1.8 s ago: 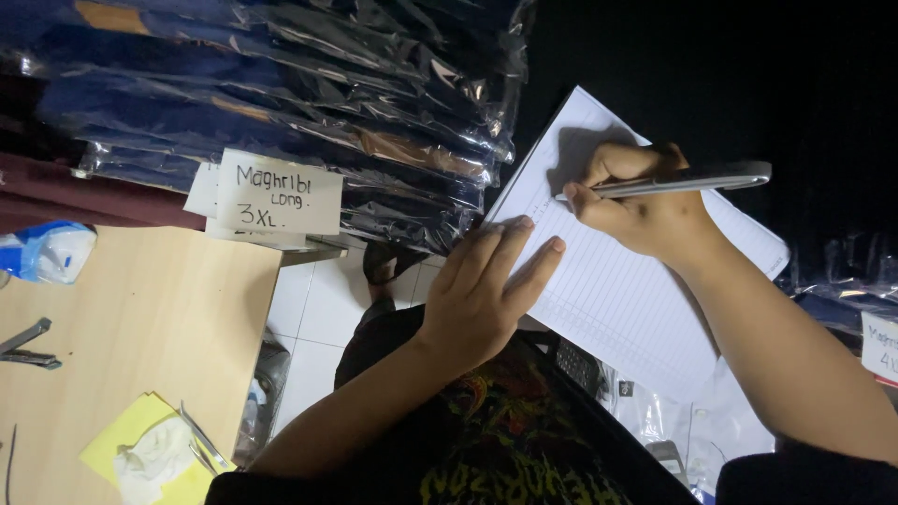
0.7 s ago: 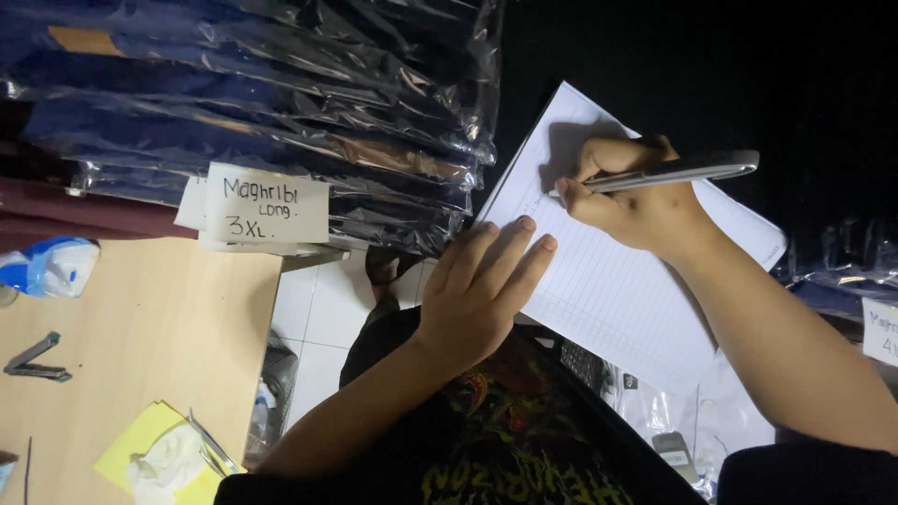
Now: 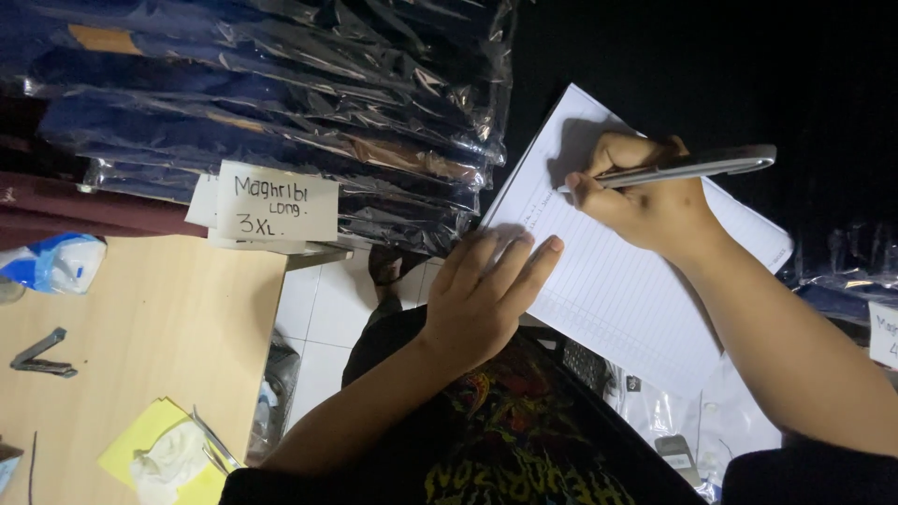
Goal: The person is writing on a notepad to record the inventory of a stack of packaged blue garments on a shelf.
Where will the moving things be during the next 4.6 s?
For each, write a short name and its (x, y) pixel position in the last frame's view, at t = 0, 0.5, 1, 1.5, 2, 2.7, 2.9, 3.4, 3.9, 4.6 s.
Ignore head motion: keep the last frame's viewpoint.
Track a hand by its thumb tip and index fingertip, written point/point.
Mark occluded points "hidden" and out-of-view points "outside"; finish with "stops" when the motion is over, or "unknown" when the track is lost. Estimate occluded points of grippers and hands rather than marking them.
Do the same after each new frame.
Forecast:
silver ballpoint pen: (668, 170) (671, 162) (669, 164) (718, 137) (689, 237) (702, 249) (702, 256) (882, 259) (662, 214) (635, 222)
left hand: (523, 262)/(558, 245) (532, 265)/(557, 243) (537, 264)/(559, 243) (536, 262)/(561, 247) (534, 299)/(551, 283) (553, 302)/(539, 266) (508, 289)/(543, 278) (513, 302)/(533, 285) (511, 293)/(537, 265) (489, 281)/(533, 252)
right hand: (567, 173)/(589, 191) (565, 172)/(591, 191) (561, 170)/(593, 192) (623, 146)/(634, 154) (630, 195)/(657, 204) (661, 229)/(670, 220) (659, 231)/(670, 230) (849, 212)/(824, 130) (570, 239)/(558, 211) (537, 220)/(570, 244)

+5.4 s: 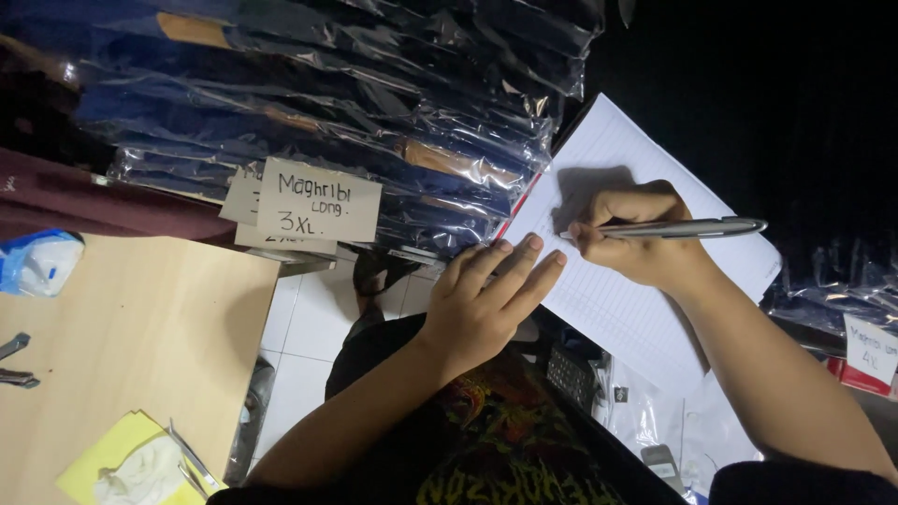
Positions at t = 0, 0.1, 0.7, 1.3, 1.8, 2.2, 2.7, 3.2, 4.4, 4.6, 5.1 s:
silver ballpoint pen: (664, 230) (667, 227) (675, 224) (665, 228) (669, 227) (671, 223) (669, 224) (670, 221) (672, 217) (676, 215) (784, 194)
left hand: (526, 278)/(564, 256) (529, 277)/(563, 256) (532, 275)/(565, 256) (530, 272)/(566, 255) (533, 270)/(567, 255) (533, 270)/(566, 257) (535, 271)/(570, 257) (535, 271)/(570, 257) (536, 270)/(568, 258) (538, 271)/(568, 260) (544, 286)/(575, 266)
right hand: (567, 226)/(601, 251) (569, 224)/(600, 250) (579, 219)/(608, 242) (567, 220)/(603, 246) (565, 219)/(603, 244) (579, 215)/(606, 243) (572, 218)/(605, 243) (576, 214)/(605, 240) (573, 210)/(605, 234) (579, 209)/(612, 230) (783, 137)/(720, 115)

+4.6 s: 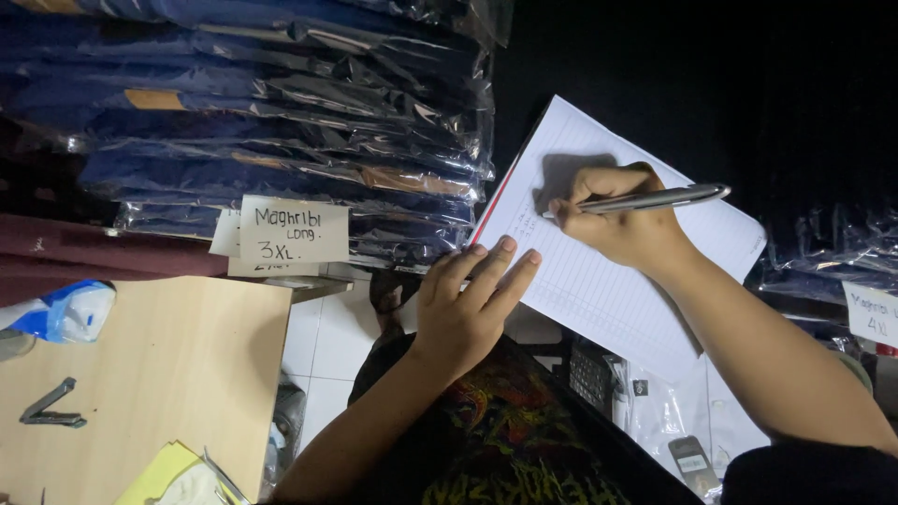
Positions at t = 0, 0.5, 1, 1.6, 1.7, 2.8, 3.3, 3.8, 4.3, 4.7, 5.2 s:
silver ballpoint pen: (637, 202) (733, 169) (728, 291) (561, 398) (500, 358) (391, 329) (409, 321) (400, 302) (413, 299) (411, 298) (407, 271)
left hand: (511, 271)/(538, 257) (516, 284)/(544, 262) (508, 304)/(524, 262) (240, 265)/(257, 242) (244, 247)/(260, 233) (336, 190)/(343, 170) (336, 206)/(344, 182) (300, 267)/(294, 242) (369, 305)/(358, 227) (358, 309)/(348, 209) (364, 292)/(349, 214)
right hand: (545, 207)/(579, 223) (718, 115)/(663, 101) (650, 269)/(665, 250) (519, 336)/(531, 342) (474, 308)/(474, 306) (386, 280)/(394, 299) (404, 275)/(417, 289) (407, 255)/(406, 270) (402, 261)/(413, 274) (390, 261)/(414, 281) (364, 257)/(392, 257)

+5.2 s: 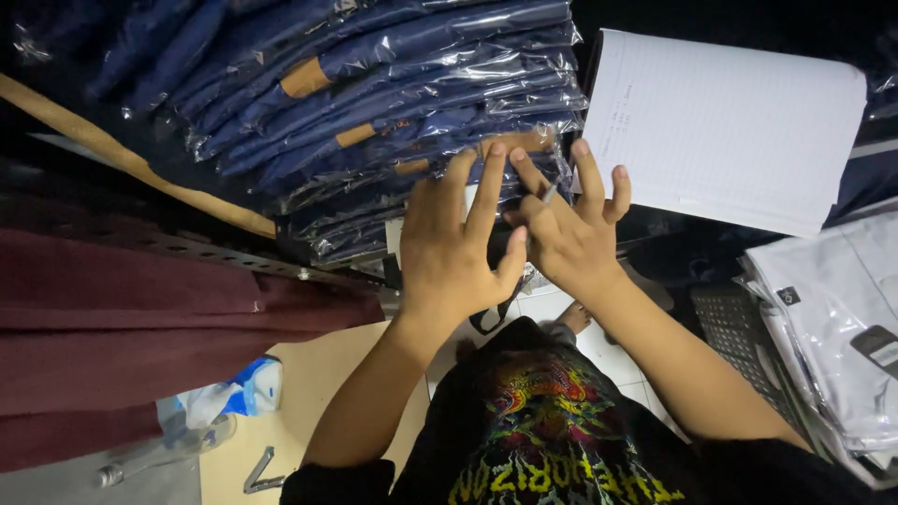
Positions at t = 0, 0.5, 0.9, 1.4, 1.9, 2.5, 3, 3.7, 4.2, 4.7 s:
silver ballpoint pen: (540, 205) (530, 205) (549, 208) (537, 196) (539, 190) (529, 199) (533, 196) (522, 192) (540, 174) (523, 175)
left hand: (519, 223)/(502, 148) (525, 224)/(522, 149) (538, 217)/(509, 146) (530, 213)/(514, 143) (527, 220)/(507, 152) (529, 208)/(515, 138) (533, 210)/(501, 129) (528, 202)/(490, 117) (527, 208)/(494, 119) (528, 194)/(507, 99)
right hand: (502, 207)/(523, 200) (512, 211)/(512, 196) (503, 200)/(540, 192) (513, 197)/(530, 177) (530, 189)/(522, 176) (536, 178)/(515, 158) (534, 166)/(530, 180) (525, 153)/(523, 172) (518, 160)/(540, 167) (535, 130)/(523, 140)

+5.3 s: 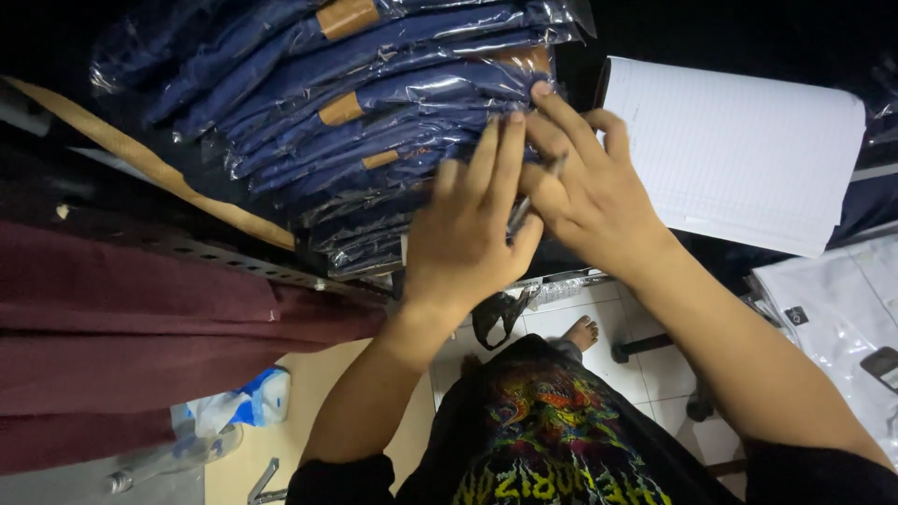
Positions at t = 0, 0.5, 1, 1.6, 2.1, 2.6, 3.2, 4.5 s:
silver ballpoint pen: (533, 195) (550, 166) (540, 164) (561, 148) (551, 149) (547, 138) (556, 97) (736, 92)
left hand: (526, 207)/(517, 122) (508, 165)/(495, 100) (484, 165)/(492, 83) (468, 161)/(487, 79) (470, 133)/(485, 70) (476, 139)/(480, 65) (490, 113)/(483, 35) (707, 220)/(660, 176)
right hand: (532, 165)/(522, 166) (512, 156)/(546, 162) (498, 156)/(543, 157) (494, 203)/(550, 139) (495, 165)/(553, 137) (499, 156)/(550, 143) (487, 181)/(548, 102) (671, 142)/(655, 130)

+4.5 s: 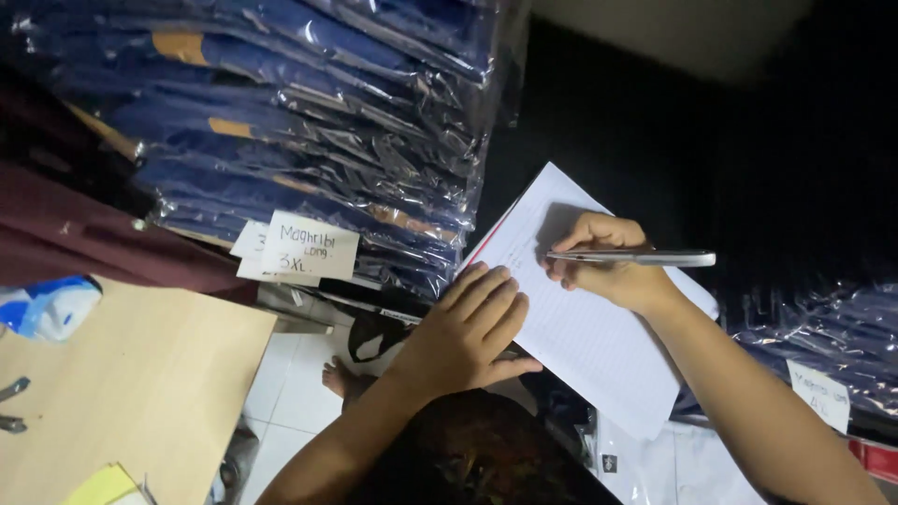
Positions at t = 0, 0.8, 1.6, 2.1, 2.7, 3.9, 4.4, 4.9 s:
silver ballpoint pen: (631, 257) (610, 232) (603, 238) (600, 239) (603, 241) (604, 241) (604, 237) (641, 211)
left hand: (548, 361)/(529, 298) (518, 310)/(538, 292) (515, 309)/(538, 293) (516, 308)/(537, 292) (516, 309)/(538, 293) (514, 308)/(539, 293) (514, 308)/(539, 293) (521, 305)/(540, 291)
right hand: (561, 269)/(554, 251) (530, 240)/(548, 251) (525, 246)/(547, 260) (522, 243)/(547, 258) (519, 246)/(545, 263) (521, 242)/(545, 258) (524, 240)/(548, 254) (574, 199)/(580, 220)

